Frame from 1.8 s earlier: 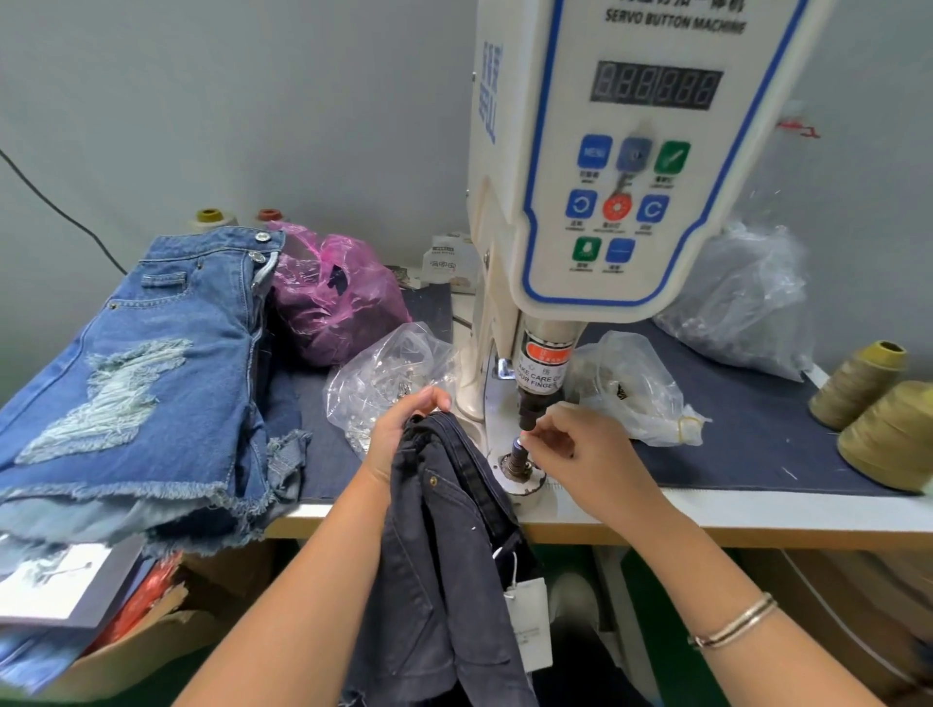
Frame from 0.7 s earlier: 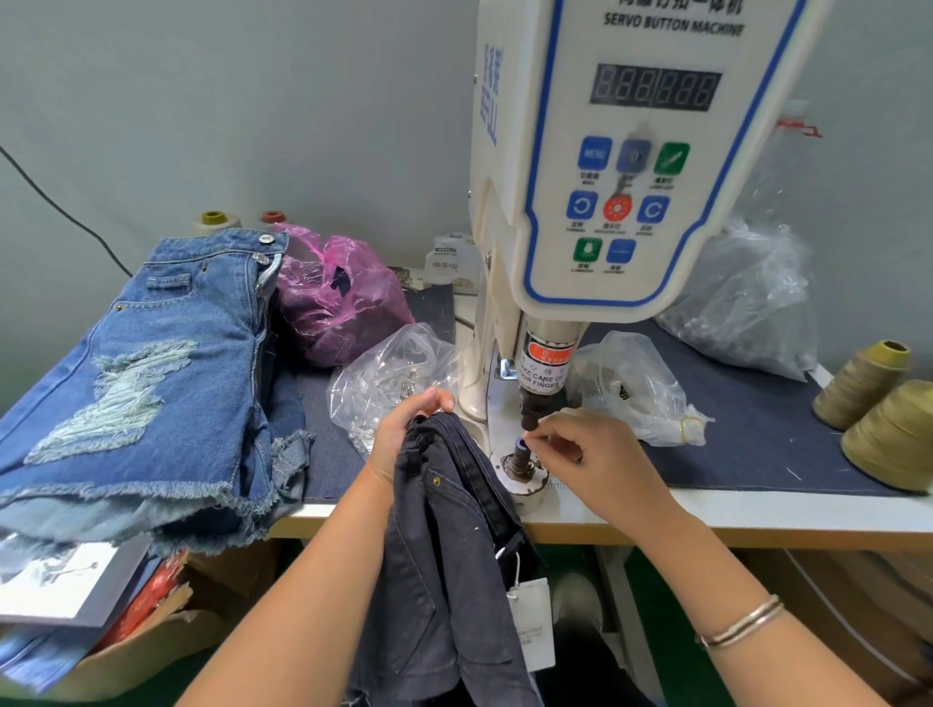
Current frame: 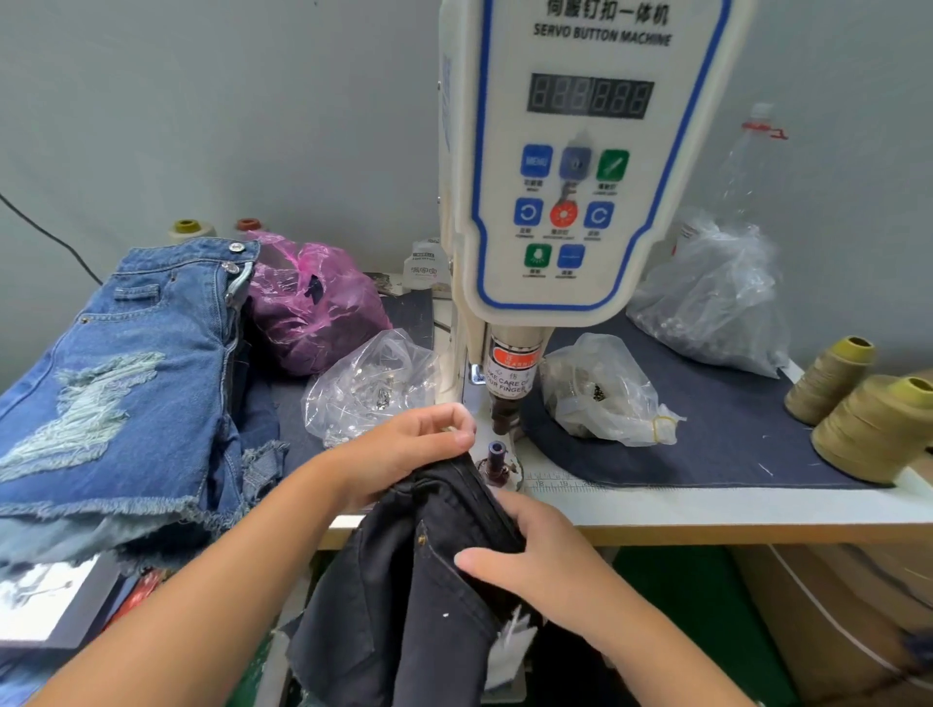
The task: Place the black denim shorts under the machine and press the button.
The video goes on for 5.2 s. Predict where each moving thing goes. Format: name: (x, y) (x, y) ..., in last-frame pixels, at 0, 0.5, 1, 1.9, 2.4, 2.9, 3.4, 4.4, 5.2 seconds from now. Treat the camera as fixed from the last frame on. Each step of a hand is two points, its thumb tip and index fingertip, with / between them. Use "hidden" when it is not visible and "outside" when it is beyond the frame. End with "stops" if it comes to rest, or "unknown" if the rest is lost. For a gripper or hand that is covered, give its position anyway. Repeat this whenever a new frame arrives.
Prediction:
black denim shorts: (415, 583) (535, 587) (465, 571) (491, 552) (475, 550) (481, 549) (477, 549) stops
left hand: (475, 444)/(464, 447) (471, 489)/(469, 498) (463, 421)/(485, 439) (459, 489)/(475, 439) (450, 452)/(473, 424) (462, 453)/(480, 419) (461, 444)/(475, 410) stops
right hand: (453, 558)/(446, 509) (563, 488)/(533, 463) (536, 523)/(524, 520) (528, 402)/(516, 413) (514, 397)/(505, 414) (521, 395)/(515, 408) (524, 397)/(519, 413) stops

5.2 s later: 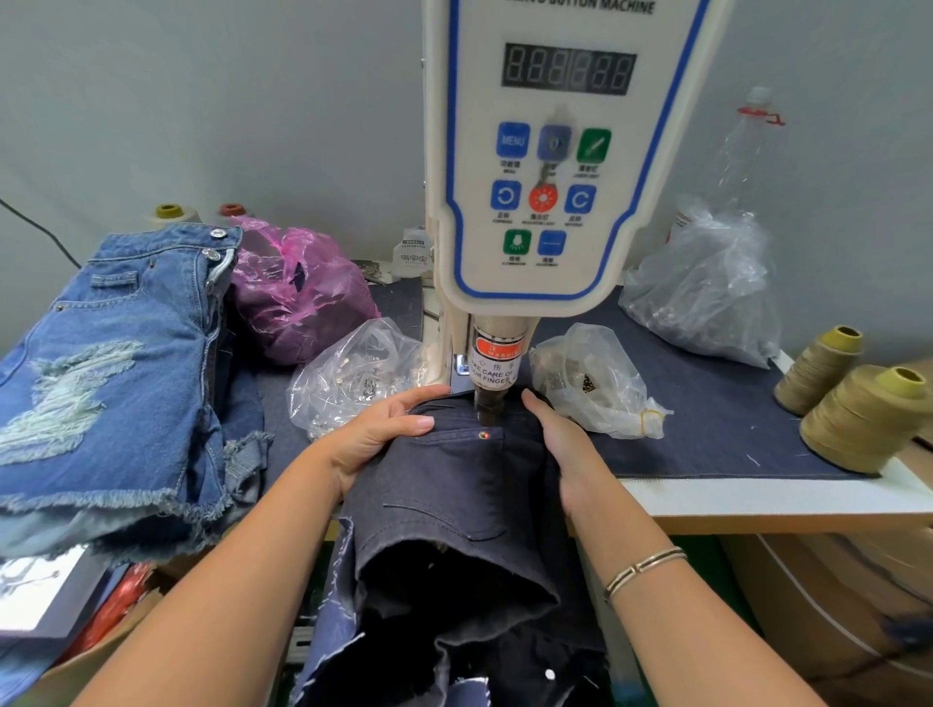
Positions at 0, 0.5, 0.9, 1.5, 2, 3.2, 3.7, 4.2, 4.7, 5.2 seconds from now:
black denim shorts: (459, 542) (462, 541) (437, 546) (436, 548) (438, 550) (397, 564) (387, 560) (385, 559) (385, 561) (377, 577)
brass rivet cap: hidden hidden hidden hidden hidden (568, 378) (488, 427) (486, 426) (487, 425) hidden
left hand: (440, 431)/(459, 396) (436, 427)/(465, 416) (422, 437)/(459, 423) (427, 438)/(460, 425) (432, 428)/(462, 424) (443, 455)/(447, 472) (416, 443)/(439, 448) (414, 441)/(439, 448) (417, 439)/(439, 446) (402, 429)/(402, 446)
right hand: (513, 389)/(506, 407) (506, 418)/(490, 427) (560, 397)/(554, 406) (593, 394)/(592, 389) (599, 395)/(594, 392) (567, 373)/(569, 382) (485, 430)/(480, 439) (486, 436)/(482, 438) (499, 443)/(478, 431) (373, 444)/(336, 436)

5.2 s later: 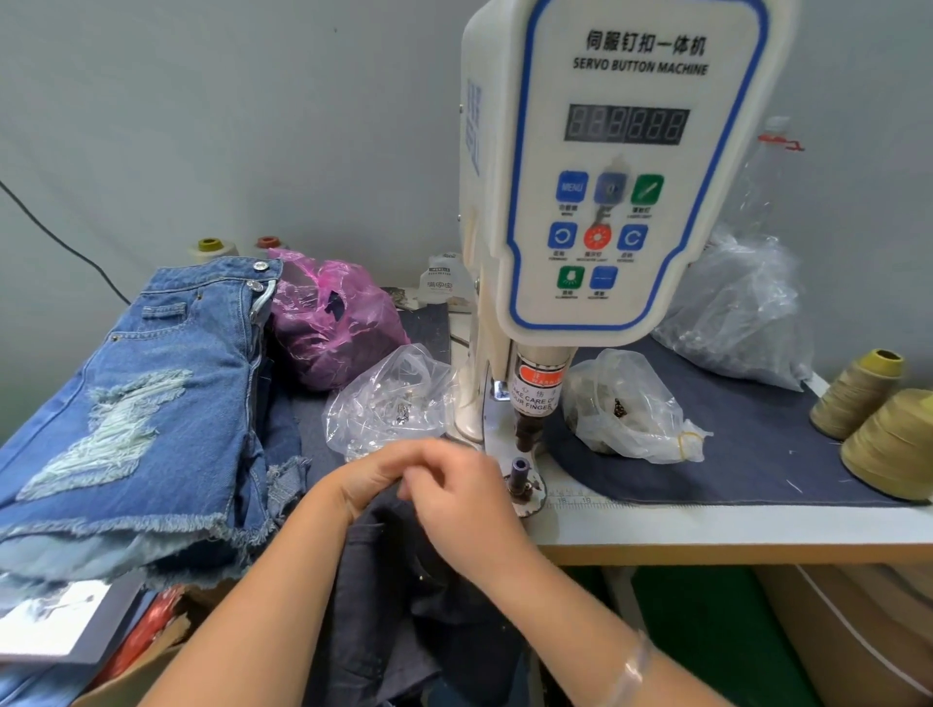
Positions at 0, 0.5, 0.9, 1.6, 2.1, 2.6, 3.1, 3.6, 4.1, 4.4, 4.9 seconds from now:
black denim shorts: (415, 605) (426, 576) (422, 573) (420, 572) (420, 581) stops
small silver rivet tack: hidden hidden hidden (403, 385) (520, 494) (531, 460) (568, 483) (575, 475) (551, 453) (521, 458) (519, 458)
left hand: (437, 454)/(439, 471) (444, 472)/(464, 470) (439, 467)/(459, 467) (442, 468)/(469, 466) (449, 449)/(454, 449) stops
right hand: (416, 470)/(380, 461) (424, 400)/(413, 396) (421, 397)/(410, 398) (405, 381)/(403, 390) (511, 497)/(509, 496) (528, 459)/(532, 470) (564, 475)/(561, 480) (578, 472)/(569, 470) (551, 446)/(545, 452) (518, 453)/(519, 463) (522, 459)/(517, 459)

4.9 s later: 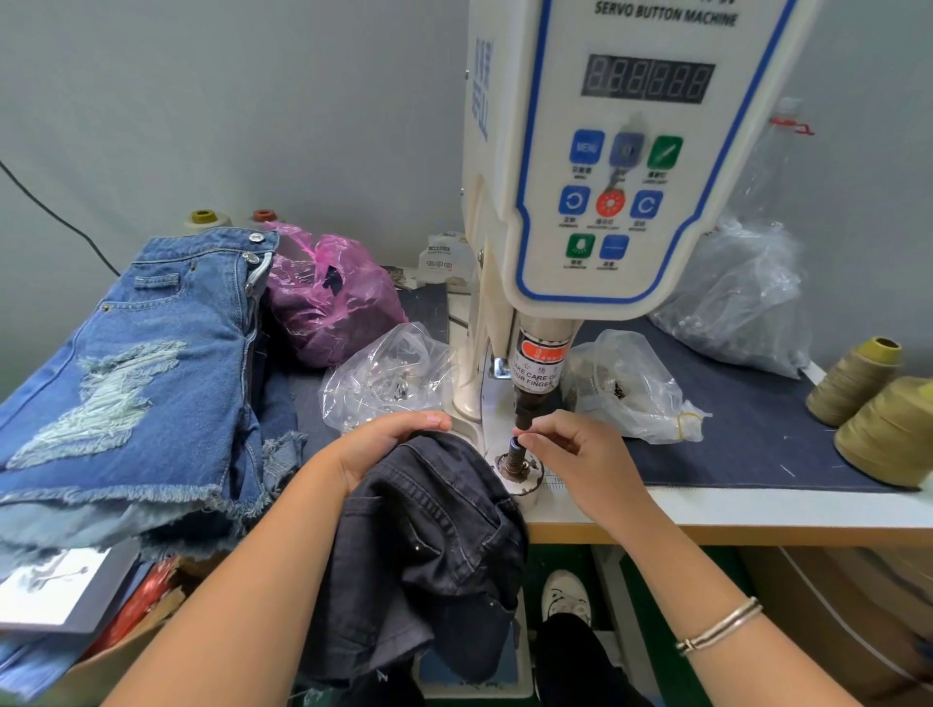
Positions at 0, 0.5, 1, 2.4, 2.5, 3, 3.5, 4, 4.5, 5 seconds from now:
black denim shorts: (418, 558) (422, 570) (509, 585) (496, 556) (498, 558) (497, 559) (490, 557) (509, 556) (518, 554) (511, 544)
left hand: (446, 426)/(454, 425) (490, 442)/(502, 442) (457, 545)/(490, 503) (486, 449)/(496, 405) (485, 450)/(497, 407) (477, 452)/(495, 407) (447, 445)/(479, 397) (440, 450)/(482, 425) (476, 448)/(497, 411) (481, 454)/(509, 409)
right hand: (519, 438)/(515, 437) (491, 523)/(500, 449) (522, 499)/(496, 475) (558, 412)/(549, 412) (561, 413)/(550, 411) (563, 414)/(552, 414) (572, 493)/(542, 421) (583, 412)/(557, 382) (561, 463)/(548, 402) (578, 420)/(574, 371)

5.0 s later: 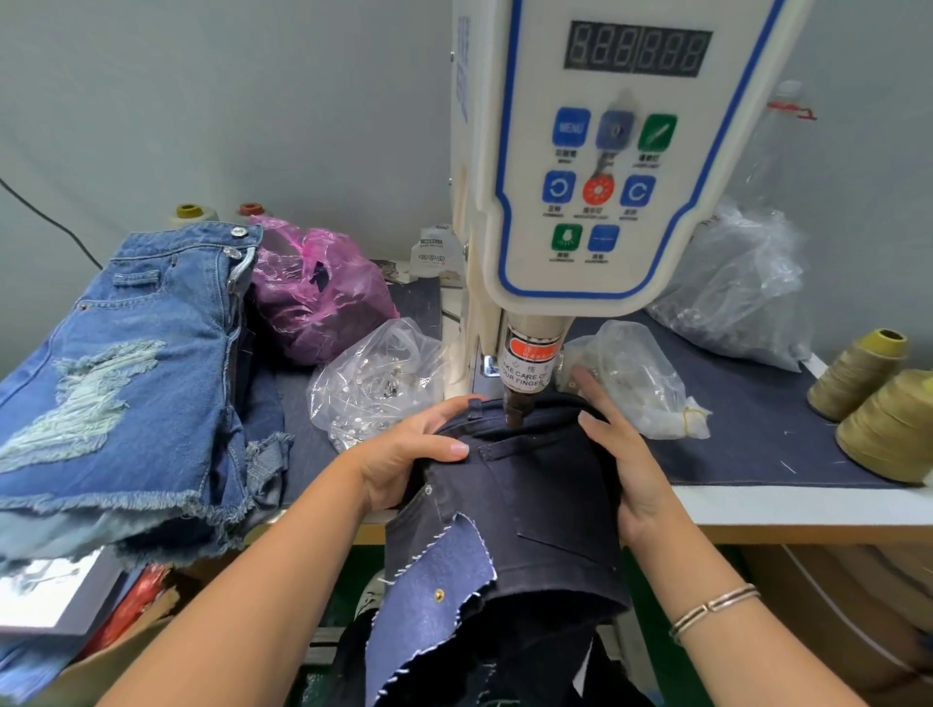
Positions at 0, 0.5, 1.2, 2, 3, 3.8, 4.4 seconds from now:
left hand: (471, 455)/(501, 407) (479, 434)/(490, 393) (477, 445)/(487, 406) (476, 441)/(490, 402) (466, 425)/(473, 412) (474, 428)/(458, 419) (470, 429)/(457, 420)
right hand: (572, 419)/(568, 367) (569, 415)/(573, 383) (577, 430)/(579, 390) (577, 431)/(580, 389) (573, 431)/(583, 388) stops

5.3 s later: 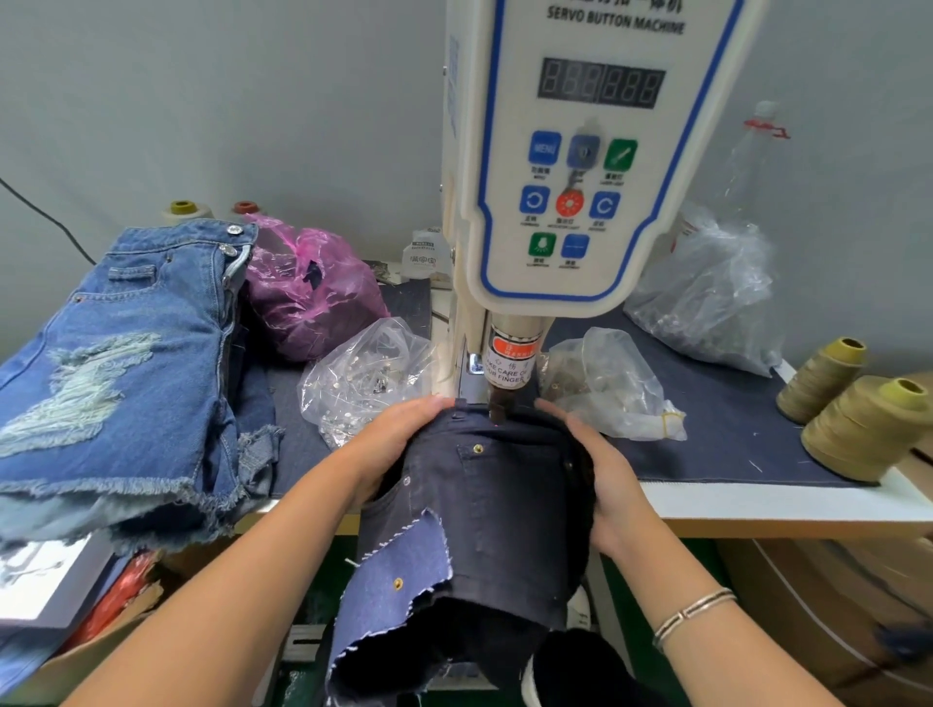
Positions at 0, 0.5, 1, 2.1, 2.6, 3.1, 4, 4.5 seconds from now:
black denim shorts: (469, 547) (419, 580) (260, 471) (219, 414) (234, 238) (76, 286) (188, 356) (145, 343)
brass rivet cap: (477, 449) (364, 562) (135, 372) hidden hidden hidden hidden hidden
left hand: (450, 400)/(473, 408) (423, 399)/(381, 423) (265, 279)/(249, 225) (25, 129)/(18, 123) (14, 279)/(259, 281) outside (107, 341)/(87, 325) unknown
right hand: (553, 415)/(531, 403) (500, 548)/(468, 512) (483, 564)/(448, 517) (295, 330)/(299, 327) (313, 75)/(198, 76) (84, 242)/(99, 236) (229, 367)/(282, 311) unknown

